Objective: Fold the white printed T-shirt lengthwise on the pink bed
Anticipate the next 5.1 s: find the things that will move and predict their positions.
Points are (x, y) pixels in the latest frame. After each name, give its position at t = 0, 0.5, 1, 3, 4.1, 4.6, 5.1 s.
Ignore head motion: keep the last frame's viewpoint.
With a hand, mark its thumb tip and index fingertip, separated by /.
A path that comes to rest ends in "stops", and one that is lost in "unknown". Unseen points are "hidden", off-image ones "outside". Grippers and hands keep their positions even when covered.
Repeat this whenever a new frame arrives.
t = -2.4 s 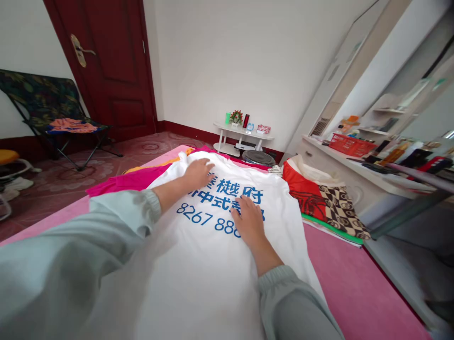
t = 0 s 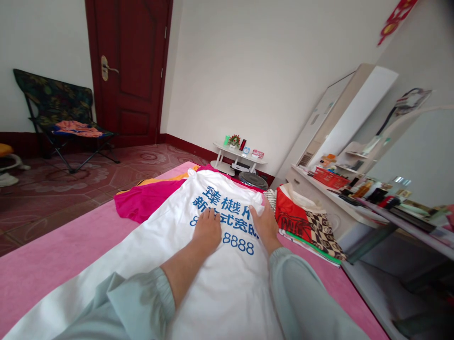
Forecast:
white printed T-shirt: (215, 255) (215, 256) (217, 256) (213, 256) (213, 269) (214, 272) (215, 267)
left hand: (219, 223)/(219, 213) (219, 223)/(219, 213) (219, 223)/(219, 213) (221, 227)/(220, 213) (228, 233)/(227, 220) (215, 238)/(206, 219) unknown
right hand: (254, 205)/(268, 199) (254, 212)/(261, 215) (296, 207)/(296, 204) unknown

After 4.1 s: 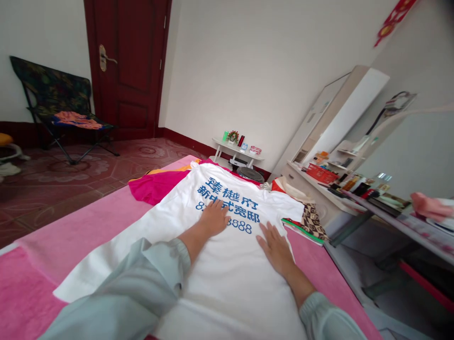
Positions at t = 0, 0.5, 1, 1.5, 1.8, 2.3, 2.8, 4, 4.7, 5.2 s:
white printed T-shirt: (216, 246) (217, 247) (217, 245) (217, 245) (219, 245) (219, 246) (218, 245) (230, 238) (224, 219) (239, 231)
left hand: (229, 216)/(228, 206) (218, 219)/(210, 204) unknown

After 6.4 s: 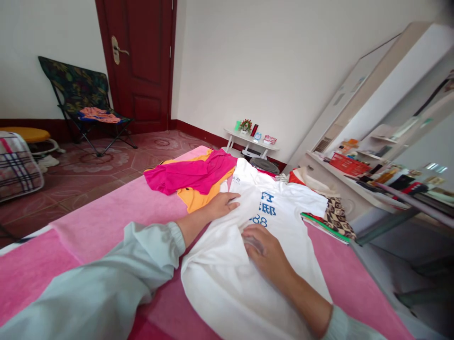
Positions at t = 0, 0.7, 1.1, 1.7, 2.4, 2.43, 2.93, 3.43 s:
white printed T-shirt: (259, 236) (271, 259) (271, 263) (275, 255) (278, 257) (276, 256) (270, 249) (265, 240)
left hand: (239, 204)/(241, 197) (199, 272)/(198, 261) (205, 258)/(198, 264) (207, 329)/outside (219, 332)/outside outside (227, 208)/(226, 212) (226, 199)/(227, 199)
right hand: (250, 245)/(243, 240) outside/(251, 337) outside (260, 294)/(251, 295) (281, 309)/(275, 316) (280, 317)/(273, 322) outside outside/(224, 331)

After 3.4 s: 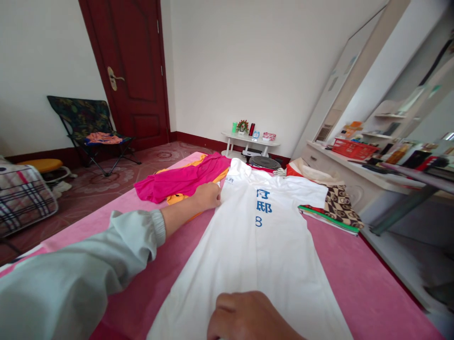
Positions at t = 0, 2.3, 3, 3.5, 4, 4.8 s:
white printed T-shirt: (255, 238) (255, 228) (253, 229) (242, 222) (242, 220) (253, 234)
left hand: (215, 200)/(218, 200) (232, 191)/(227, 183) (233, 192)/(227, 183) (233, 191)/(229, 187) stops
right hand: outside/(209, 339) (217, 292)/(209, 268) (258, 175)/(265, 169) unknown

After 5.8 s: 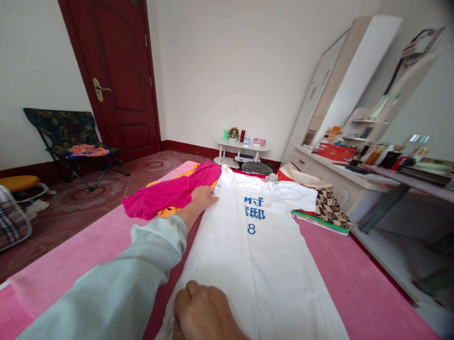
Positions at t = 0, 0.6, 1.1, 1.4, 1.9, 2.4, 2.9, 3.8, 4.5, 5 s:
white printed T-shirt: (252, 244) (251, 243) (246, 244) (246, 246) (247, 248) (251, 256) (250, 254) (251, 244) stops
left hand: (217, 198)/(213, 195) (214, 195)/(215, 194) (208, 189)/(208, 189) (217, 196)/(211, 191) (213, 204)/(223, 199) (178, 277)/(195, 280) outside (231, 196)/(223, 188) (232, 216)/(225, 204) (232, 216)/(225, 203)
right hand: (186, 322)/(181, 315) (180, 334)/(178, 328) (166, 332)/(168, 335) outside/(154, 335) (228, 243)/(218, 243) (216, 256)/(206, 257) (193, 287)/(185, 273) outside/(163, 293) (250, 233)/(244, 230) (297, 201)/(301, 200)

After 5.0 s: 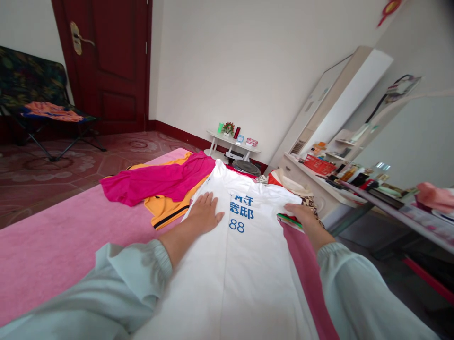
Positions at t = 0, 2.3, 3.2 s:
white printed T-shirt: (236, 244) (220, 239) (222, 230)
left hand: (223, 212)/(216, 198) (222, 185)/(219, 182) (232, 209)/(238, 213)
right hand: (286, 206)/(289, 205) outside/(183, 317) (243, 179)/(245, 177)

